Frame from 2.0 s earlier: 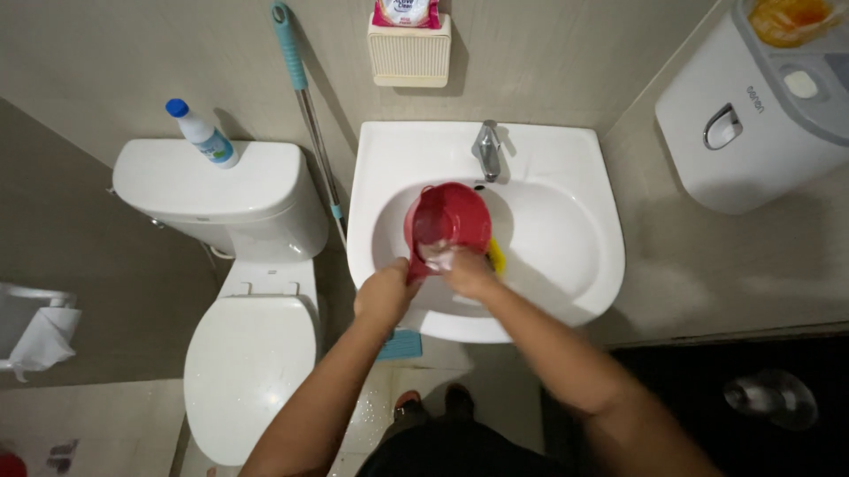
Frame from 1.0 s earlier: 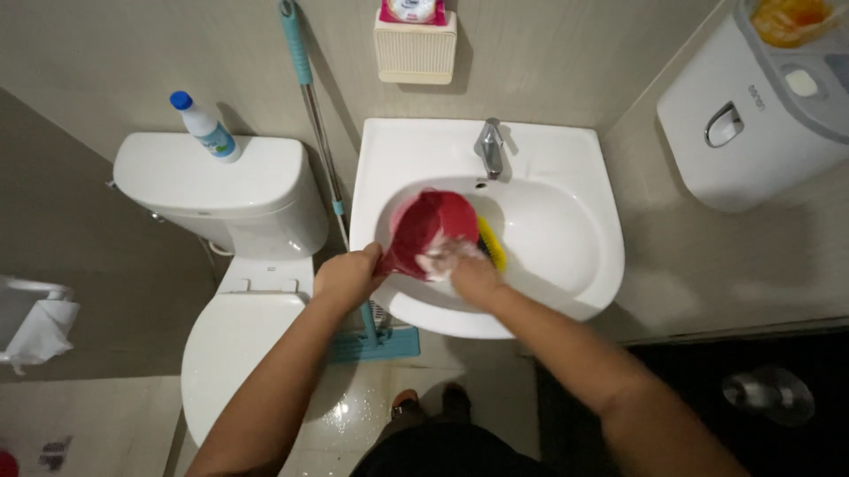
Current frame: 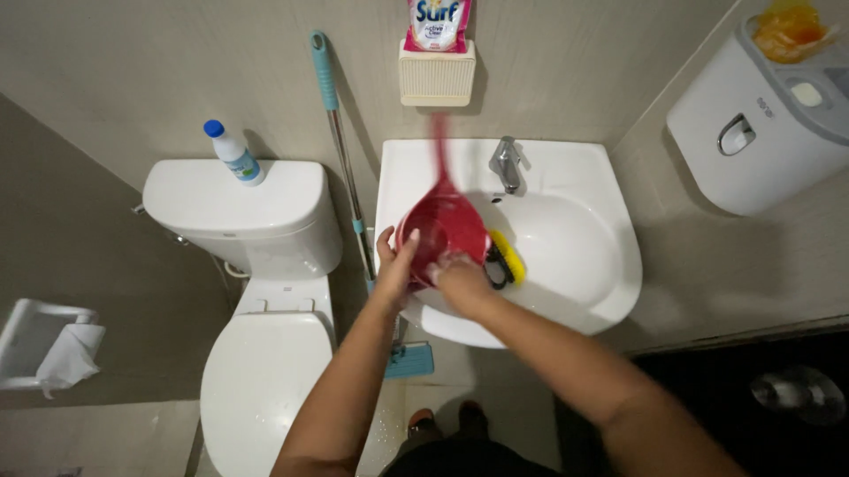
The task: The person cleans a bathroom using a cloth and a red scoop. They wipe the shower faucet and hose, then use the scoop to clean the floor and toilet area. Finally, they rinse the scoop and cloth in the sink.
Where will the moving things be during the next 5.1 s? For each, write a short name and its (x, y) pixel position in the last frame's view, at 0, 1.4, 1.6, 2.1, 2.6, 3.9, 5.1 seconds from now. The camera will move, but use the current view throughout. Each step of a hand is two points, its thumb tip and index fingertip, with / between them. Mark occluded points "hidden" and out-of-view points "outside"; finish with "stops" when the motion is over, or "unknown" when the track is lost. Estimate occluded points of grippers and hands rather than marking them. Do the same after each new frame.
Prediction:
red plastic scoop: (442, 232) (413, 189) (402, 193) (447, 220) (461, 236) (498, 232) (475, 213)
small whitish cloth: (448, 264) (415, 230) (415, 245) (447, 238) (463, 232) (497, 264) hidden
chrome faucet lever: (512, 151) (512, 151) (512, 151) (512, 151) (512, 151) (523, 147) (528, 128)
left hand: (414, 236)/(395, 227) (395, 239)/(432, 226) (385, 229)/(419, 231) (420, 266)/(420, 270) (428, 277)/(422, 280) (453, 248)/(447, 260) (479, 211)/(493, 206)
right hand: (452, 280)/(440, 256) (405, 236)/(403, 229) (409, 248)/(407, 228) (446, 250)/(439, 235) (447, 240)/(451, 223) (510, 171)/(531, 153) (501, 203)/(497, 198)

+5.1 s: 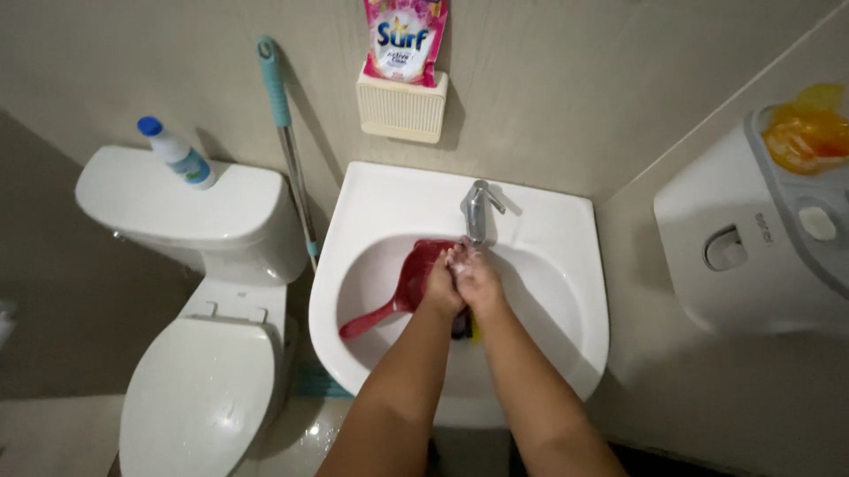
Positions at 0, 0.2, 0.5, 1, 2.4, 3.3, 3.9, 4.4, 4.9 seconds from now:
black and yellow scrub brush: (464, 326) (464, 326) (464, 326) (464, 326) (459, 250) (439, 233) (436, 242) (481, 252) (514, 260)
left hand: (445, 249)/(460, 247) (442, 248)/(469, 248) (452, 260)/(473, 271) (471, 250)/(475, 257) (427, 301)/(426, 291) (438, 253)/(419, 229) (439, 259)/(416, 245) (476, 261)/(472, 254) (474, 235)/(480, 232)
right hand: (467, 245)/(464, 239) (464, 239)/(457, 237) (455, 240)/(454, 246) (484, 287)/(496, 282) (480, 269)/(477, 238) (458, 230)/(445, 229) (490, 232)/(479, 236) (501, 271)/(502, 267) (532, 280)/(529, 279)

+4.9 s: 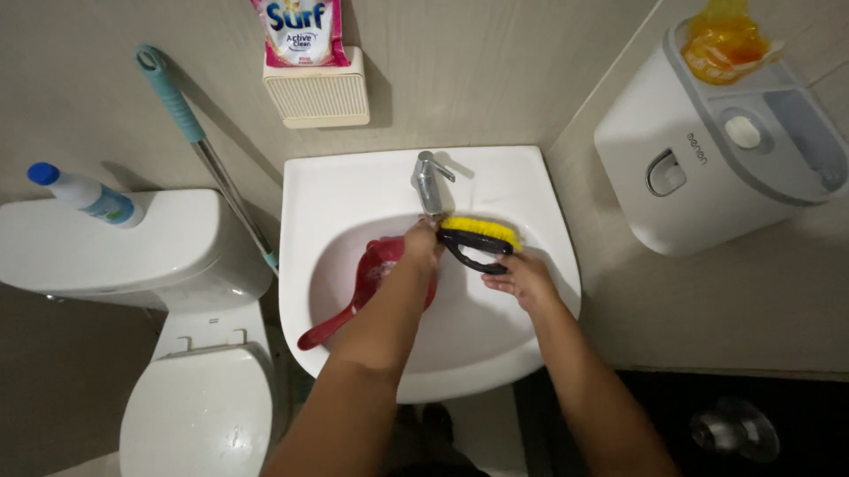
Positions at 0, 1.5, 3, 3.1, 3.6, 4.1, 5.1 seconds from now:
red plastic scoop: (381, 272) (381, 272) (381, 272) (381, 272) (380, 275) (407, 285) (402, 253)
small whitish cloth: (386, 284) (386, 284) (386, 284) (386, 284) (386, 284) (406, 283) (413, 236)
black and yellow scrub brush: (478, 241) (449, 227) (300, 192) (300, 192) (311, 183) stops
left hand: (433, 221)/(438, 216) (411, 219)/(417, 214) (293, 234)/(275, 221) (294, 234)/(280, 215) (310, 248)/(301, 224) (369, 332)/(368, 330) (372, 290)/(369, 281)
right hand: (501, 257)/(497, 256) (467, 236)/(471, 219) (295, 183)/(296, 174) (293, 180)/(295, 171) (364, 254)/(367, 248) (414, 283)/(405, 276) (408, 201)/(402, 218)

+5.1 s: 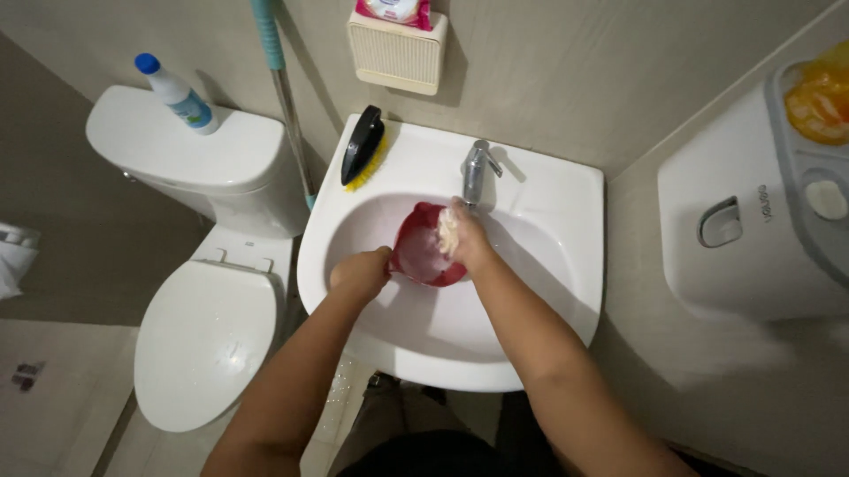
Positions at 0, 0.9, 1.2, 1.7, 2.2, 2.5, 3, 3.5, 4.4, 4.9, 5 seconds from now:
red plastic scoop: (427, 246) (447, 249) (459, 257) (455, 252) (458, 254) (452, 249) (460, 251) (467, 256) (482, 289) (416, 276) (414, 270)
small whitish cloth: (447, 233) (448, 244) (439, 263) (442, 282) (438, 249) (427, 276) (435, 272) (466, 249) (537, 263) (465, 234) (463, 234)
left hand: (386, 273)/(387, 264) (400, 272)/(405, 270) (401, 276)/(410, 273) (399, 275)/(407, 267) (397, 275)/(407, 269) (394, 276)/(401, 270) (401, 280)/(408, 273) (408, 279)/(413, 273) (429, 294)/(432, 293) (376, 281)/(369, 278) (375, 283)/(369, 280)
right hand: (455, 197)/(443, 212) (459, 253)/(447, 237) (436, 255)/(444, 252) (440, 280)/(438, 277) (425, 262)/(425, 256) (433, 278)/(430, 268) (454, 258)/(456, 247) (456, 267)/(461, 245) (541, 259)/(551, 248) (487, 229)/(476, 219) (488, 229)/(476, 218)

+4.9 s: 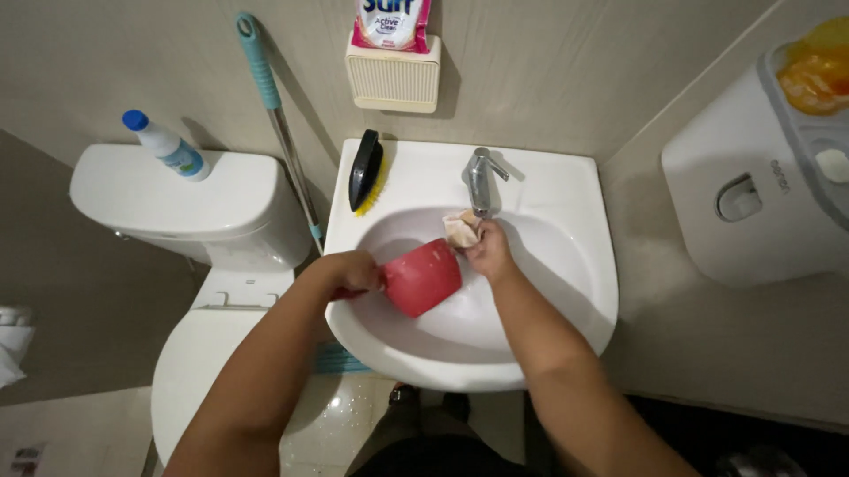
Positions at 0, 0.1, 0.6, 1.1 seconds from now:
red plastic scoop: (421, 277) (419, 271) (443, 288) (440, 278)
small whitish cloth: (460, 229) (459, 230) (447, 259) (445, 254)
left hand: (382, 289)/(375, 288) (381, 291)/(374, 290) (426, 300)/(429, 301) (434, 294)/(437, 297)
right hand: (478, 221)/(466, 214) (479, 222)/(466, 213) (451, 266)/(436, 250) (448, 258)/(440, 245)

